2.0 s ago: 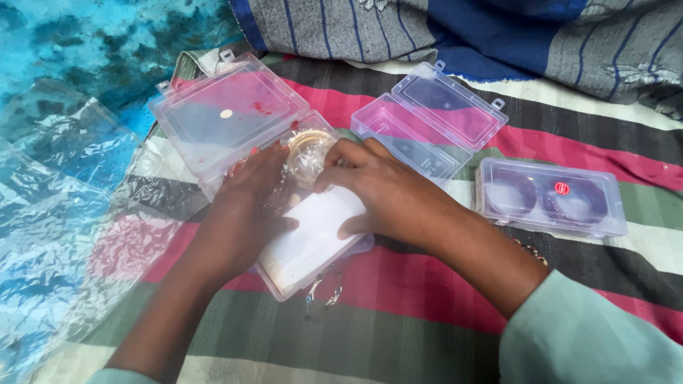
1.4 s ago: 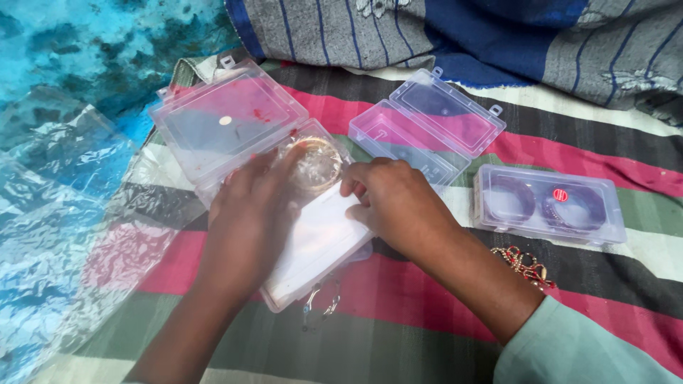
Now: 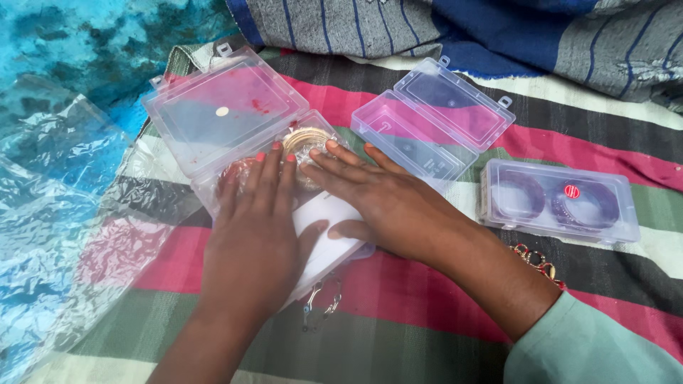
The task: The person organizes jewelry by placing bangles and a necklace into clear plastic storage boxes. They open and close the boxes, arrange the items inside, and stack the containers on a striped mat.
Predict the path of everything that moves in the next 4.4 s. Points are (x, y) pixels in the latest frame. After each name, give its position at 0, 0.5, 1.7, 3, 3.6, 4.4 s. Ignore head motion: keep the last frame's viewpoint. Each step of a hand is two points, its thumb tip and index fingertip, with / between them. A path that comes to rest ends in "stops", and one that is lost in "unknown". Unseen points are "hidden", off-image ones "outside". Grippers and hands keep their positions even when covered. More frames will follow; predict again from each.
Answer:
large clear pinkish plastic box: (284, 208) (284, 208) (285, 208) (298, 203) (298, 195) (313, 203)
red and gold bead necklace: (537, 263) (537, 263) (537, 263) (537, 263) (537, 263) (499, 259)
left hand: (321, 223)/(285, 158) (306, 211)/(260, 138) (206, 194)/(174, 170) (197, 215)/(218, 167) (323, 266)/(325, 157) (308, 199)/(310, 91)
right hand: (335, 237)/(305, 164) (335, 228)/(305, 157) (364, 169)/(362, 138) (375, 169)/(356, 153) (397, 142)/(385, 136) (481, 242)/(490, 243)

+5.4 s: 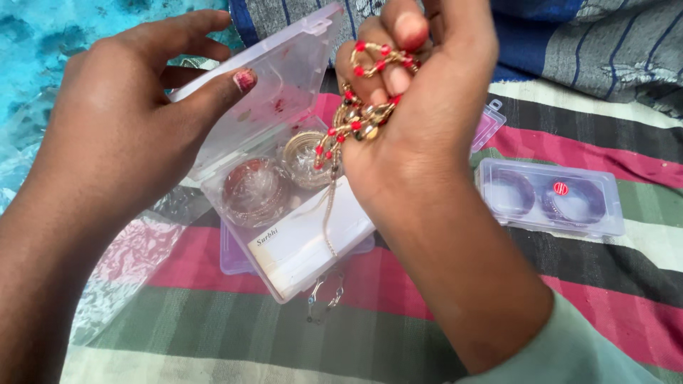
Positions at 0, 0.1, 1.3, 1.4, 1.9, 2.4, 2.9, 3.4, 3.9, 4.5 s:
left hand: (244, 81)/(217, 17) (245, 83)/(220, 20) (315, 280)/(331, 188) (318, 288)/(329, 190) (315, 287)/(333, 185) (284, 289)/(303, 196) (285, 268)/(278, 187) (278, 292)/(289, 206) (285, 293)/(290, 208) (287, 289)/(292, 209)
right hand: outside/(423, 28) outside/(407, 28) (484, 116)/(468, 119) (478, 127)/(463, 124) (369, 231)/(341, 162) (361, 242)/(322, 183) (368, 242)/(341, 195) (371, 242)/(340, 199) (371, 250)/(345, 202) (369, 254)/(355, 197)

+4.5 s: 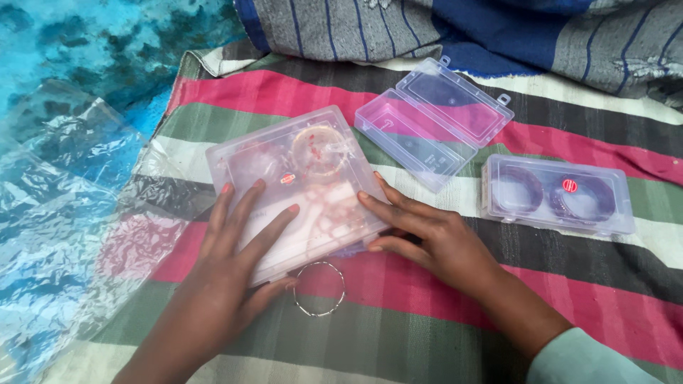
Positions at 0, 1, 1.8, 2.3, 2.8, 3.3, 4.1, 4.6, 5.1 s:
large clear pinkish plastic box: (298, 193) (295, 186) (297, 193) (314, 183) (310, 154) (310, 153) (298, 171) (287, 162) (276, 174)
purple plastic box: hidden hidden (299, 215) (299, 215) (299, 215) (299, 215) (299, 215) (291, 217) (399, 234)
left hand: (292, 288)/(298, 208) (264, 277)/(256, 206) (247, 272)/(224, 205) (258, 250)/(260, 190) (247, 200)/(228, 152) (242, 187)/(192, 105) (239, 240)/(229, 197) (227, 228)/(216, 177) (221, 230)/(209, 188)
right hand: (375, 253)/(361, 196) (373, 249)/(367, 199) (379, 224)/(382, 171) (388, 205)/(394, 145) (401, 140)/(401, 100) (394, 173)/(399, 104) (391, 209)/(408, 170) (336, 216)/(358, 211) (461, 199)/(443, 173)

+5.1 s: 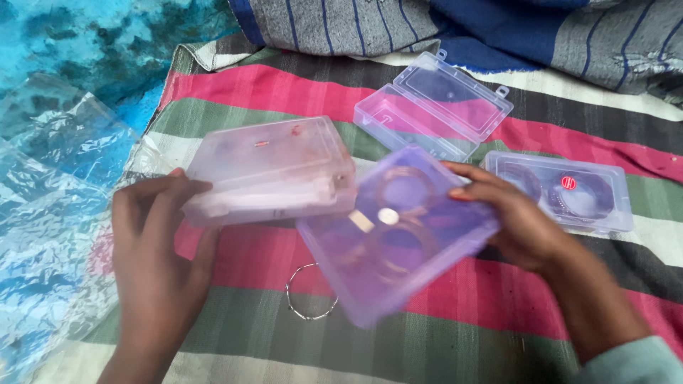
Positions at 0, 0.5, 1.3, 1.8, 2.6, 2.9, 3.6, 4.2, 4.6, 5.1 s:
large clear pinkish plastic box: (270, 173) (269, 185) (290, 215) (299, 222) stops
purple plastic box: (397, 235) (485, 259) (325, 209) (310, 197) (305, 197) (304, 196) (306, 189) stops
beaded gold bangle set: (400, 251) (511, 279) (333, 231) (318, 220) stops
bright gold bangle set: (406, 190) (462, 206) (350, 168) (337, 168) (335, 167) (335, 166) (323, 157) stops
dark gold bangle set: hidden hidden (274, 202) (260, 190) (259, 191) (261, 192) (252, 191) stops
left hand: (214, 231)/(200, 188) (207, 256)/(186, 213) (268, 280)/(224, 231) (283, 278)/(294, 241) (286, 278)/(294, 229) (293, 273)/(295, 227) (298, 268)/(299, 224) (295, 267)/(296, 224) (274, 275)/(272, 214) (277, 263)/(283, 220)
right hand: (460, 197)/(441, 170) (550, 193)/(494, 170) (399, 181)/(393, 155) (378, 177)/(376, 162) (374, 176)/(373, 159) (385, 170)/(391, 157) (376, 214)/(381, 217) (373, 212)/(376, 222) (330, 244)/(326, 252) (300, 255)/(299, 260)

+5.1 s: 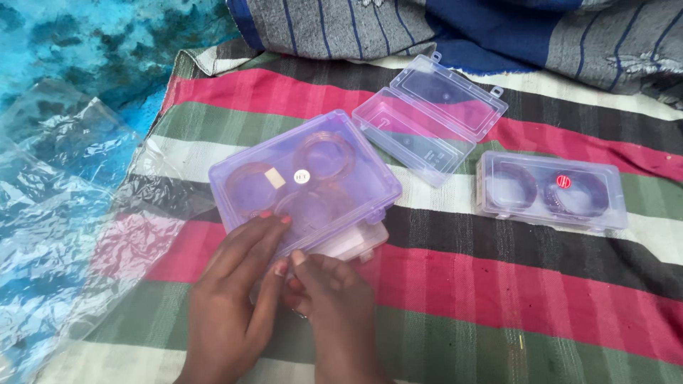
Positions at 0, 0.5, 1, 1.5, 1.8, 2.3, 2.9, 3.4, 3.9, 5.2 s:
purple plastic box: (304, 190) (312, 195) (296, 173) (297, 182) (299, 181) (300, 190) (298, 192) stops
beaded gold bangle set: (308, 211) (308, 211) (308, 211) (308, 211) (308, 211) (308, 211) (308, 211) (308, 211) (295, 227) (285, 225)
left hand: (278, 262)/(284, 220) (253, 239)/(263, 201) (252, 222)/(254, 178) (254, 229)/(255, 187) (253, 231)/(258, 189) (220, 201)/(212, 150) (215, 171)/(183, 141) (201, 201)/(193, 184) (260, 230)/(233, 253) (267, 206)/(259, 176)
right hand: (302, 255)/(301, 260) (313, 228)/(302, 232) (555, 104)/(536, 110) (539, 116)/(531, 123) (541, 111)/(534, 116) (521, 99)/(516, 103) (380, 195)/(384, 177) (369, 190)/(364, 173) (276, 254)/(293, 249) (290, 269)/(283, 254)

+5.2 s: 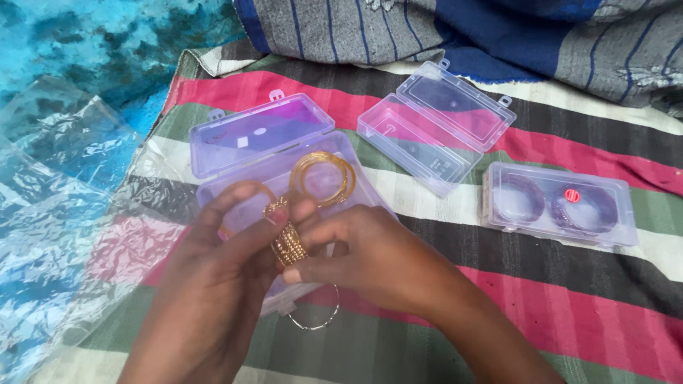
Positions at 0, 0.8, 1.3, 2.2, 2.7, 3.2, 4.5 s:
beaded gold bangle set: (286, 237) (195, 239) (180, 238) (219, 211) (149, 219) (118, 244) (150, 256)
bright gold bangle set: (322, 178) (323, 176) (246, 197) (247, 167) (168, 185) (132, 208) (171, 226)
dark gold bangle set: (245, 209) (245, 209) (238, 201) (249, 152) (179, 163) (141, 188) (181, 214)
small clear bangle box with red sticker: (559, 206) (559, 206) (559, 206) (559, 206) (555, 201) (348, 162) (286, 178)
left hand: (268, 216)/(260, 184) (163, 217)/(158, 184) (138, 218)/(136, 180) (190, 172)/(215, 164) (104, 147)/(127, 142) (69, 182)/(86, 176) (132, 211)/(131, 189)
right hand: (290, 283)/(283, 266) (333, 197)/(328, 186) (261, 236)/(255, 215) (233, 254)/(224, 182) (521, 254)/(518, 154) (387, 225)/(342, 101) (303, 229)/(265, 169)

